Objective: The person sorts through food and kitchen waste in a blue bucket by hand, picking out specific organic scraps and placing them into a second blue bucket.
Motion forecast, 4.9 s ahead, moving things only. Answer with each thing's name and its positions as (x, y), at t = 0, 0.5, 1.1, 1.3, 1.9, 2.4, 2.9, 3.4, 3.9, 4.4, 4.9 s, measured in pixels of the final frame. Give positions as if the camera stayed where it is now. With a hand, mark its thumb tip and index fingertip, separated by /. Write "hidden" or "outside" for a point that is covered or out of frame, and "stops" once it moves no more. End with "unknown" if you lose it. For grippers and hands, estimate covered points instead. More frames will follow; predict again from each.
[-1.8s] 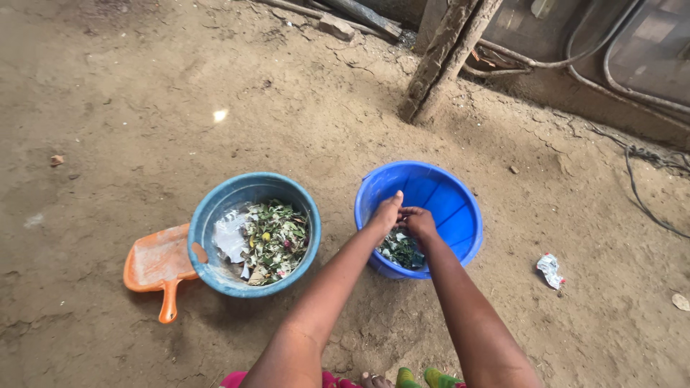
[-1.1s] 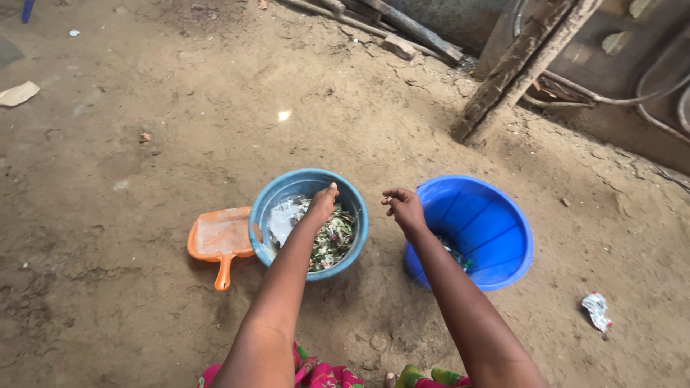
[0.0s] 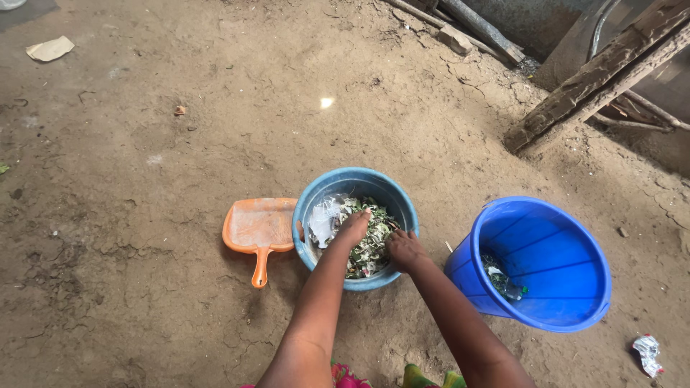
small pale vegetable scraps with stem: hidden hidden hidden hidden (373, 223) (375, 221) (374, 217) (362, 202) (358, 195) (397, 214) (410, 214)
left hand: (368, 209)/(365, 212) (382, 224)/(377, 228) (376, 218)/(373, 222) (376, 219)/(373, 220) (375, 219)/(371, 224) (377, 223)/(375, 219) (376, 215)/(375, 213) (368, 201)/(367, 200) (362, 196)/(362, 196) (396, 212)/(395, 209) (409, 219)/(411, 216)
right hand: (392, 253)/(389, 248) (394, 256)/(389, 254) (402, 233)/(390, 228) (390, 228)/(383, 223) (387, 232)/(380, 225) (381, 228)/(381, 224) (385, 236)/(376, 226) (387, 234)/(382, 230) (398, 231)/(394, 227) (410, 214)/(406, 209) (416, 212)/(413, 207)

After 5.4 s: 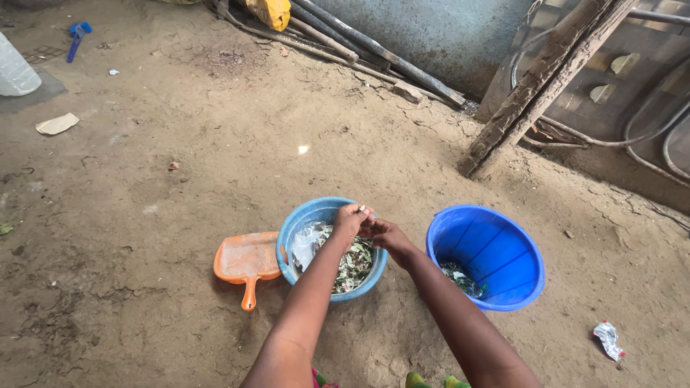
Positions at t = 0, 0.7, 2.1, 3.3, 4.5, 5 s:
small pale vegetable scraps with stem: (363, 210) (326, 197) (321, 231) (358, 231) (459, 240) (459, 258)
left hand: (368, 210)/(373, 211) (331, 196)/(335, 196) (326, 231)/(325, 234) (358, 227)/(365, 226) (457, 227)/(454, 231) (461, 232)/(450, 232)
right hand: (377, 245)/(362, 229) (353, 235)/(350, 239) (353, 266)/(347, 268) (359, 235)/(357, 233) (462, 238)/(459, 240) (467, 250)/(465, 256)

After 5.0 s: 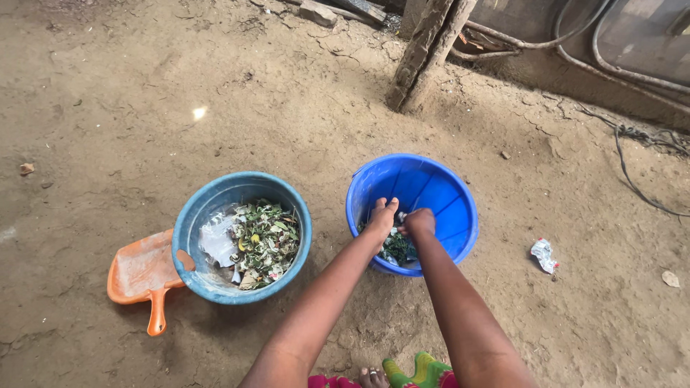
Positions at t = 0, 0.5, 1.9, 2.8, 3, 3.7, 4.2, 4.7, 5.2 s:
small green vegetable stalk piece: hidden hidden hidden hidden hidden (274, 224) (277, 222) (285, 220) (295, 211)
left hand: (394, 199)/(385, 198) (397, 198)/(394, 197) (264, 223)/(263, 223) (273, 222)/(272, 223) (272, 222)/(269, 220) (272, 222)/(268, 219) (278, 225)/(277, 219) (286, 218)/(286, 215) (291, 211)/(292, 207)
right hand: (407, 211)/(406, 217) (397, 206)/(397, 216) (292, 216)/(286, 212) (286, 240)/(282, 222) (290, 238)/(284, 227) (287, 239)/(279, 230) (282, 231)/(280, 227) (290, 225)/(284, 218) (301, 213)/(299, 208)

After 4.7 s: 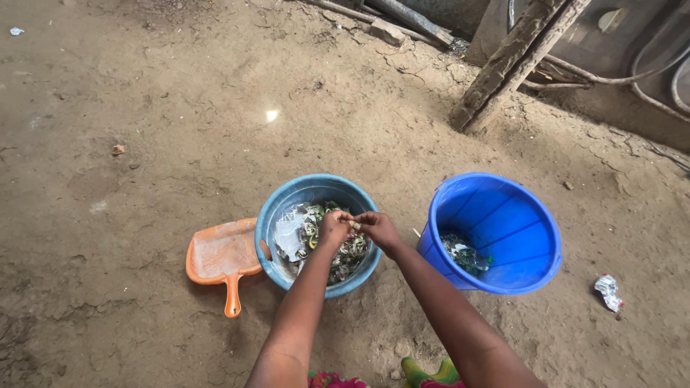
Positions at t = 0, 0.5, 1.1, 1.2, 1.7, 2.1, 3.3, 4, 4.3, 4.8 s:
small green vegetable stalk piece: (354, 224) (369, 216) (413, 214) (421, 212) (464, 219) (470, 220) hidden hidden hidden hidden
left hand: (353, 223)/(354, 219) (364, 216)/(365, 213) (404, 216)/(406, 213) (409, 215)/(414, 212) (457, 211)/(461, 219) (461, 203)/(464, 213) (465, 214)/(459, 224) (474, 206)/(462, 201) (395, 179)/(397, 175) (315, 213)/(315, 210)
right hand: (360, 229)/(354, 222) (377, 219)/(373, 214) (422, 217)/(421, 213) (429, 216)/(428, 212) (471, 217)/(468, 213) (481, 223)/(476, 218) (463, 233)/(455, 231) (468, 220)/(462, 215) (439, 204)/(435, 195) (365, 231)/(362, 225)

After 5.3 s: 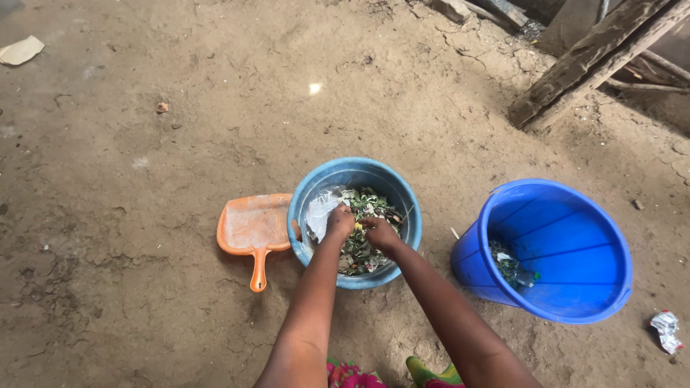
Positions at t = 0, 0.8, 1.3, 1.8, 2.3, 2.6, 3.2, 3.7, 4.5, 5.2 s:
bunch of yellow peel scraps: (358, 226) (351, 226) (357, 223) (362, 220) (372, 214) (387, 209) (384, 200) (390, 201) (389, 210) (423, 211)
left hand: (349, 216)/(350, 212) (340, 223)/(339, 215) (357, 223)/(356, 211) (361, 213)/(357, 207) (368, 203)/(364, 197) (381, 199)/(381, 191) (380, 184)/(380, 179) (380, 183)/(383, 179) (371, 189)/(375, 183) (400, 188)/(405, 181)
right hand: (368, 236)/(361, 223) (364, 247)/(354, 224) (359, 235)/(356, 215) (379, 231)/(373, 209) (380, 232)/(379, 208) (381, 231)/(381, 206) (383, 224)/(385, 207) (384, 222)/(384, 215) (403, 206)/(394, 195) (435, 200)/(426, 193)

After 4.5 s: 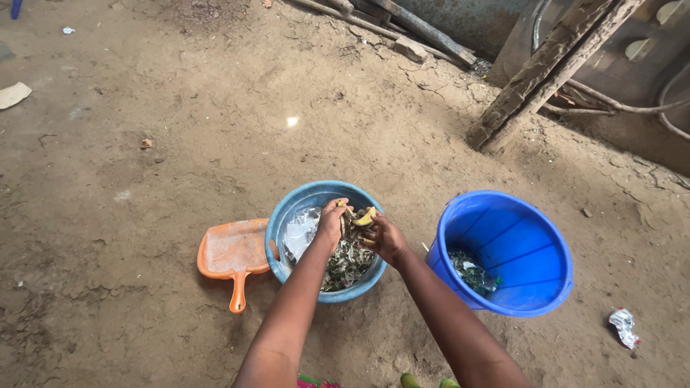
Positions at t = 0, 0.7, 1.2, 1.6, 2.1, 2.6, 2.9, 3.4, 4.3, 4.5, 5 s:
bunch of yellow peel scraps: (359, 220) (388, 218) (420, 216) (486, 219) (488, 239) (480, 246) (467, 263) stops
left hand: (344, 204)/(348, 200) (370, 201)/(374, 194) (395, 205)/(399, 194) (455, 215)/(458, 202) (468, 229)/(464, 225) (466, 228)/(463, 236) (469, 226)/(467, 238) (465, 218)/(463, 224) (348, 191)/(347, 192) (331, 204)/(331, 204) (322, 216)/(324, 225)
right hand: (374, 218)/(365, 208) (401, 209)/(393, 204) (425, 211)/(425, 196) (488, 206)/(488, 190) (486, 226)/(480, 226) (470, 239)/(467, 240) (464, 241)/(465, 236) (469, 235)/(466, 231) (422, 211)/(415, 204) (391, 218)/(384, 211) (361, 233)/(358, 229)

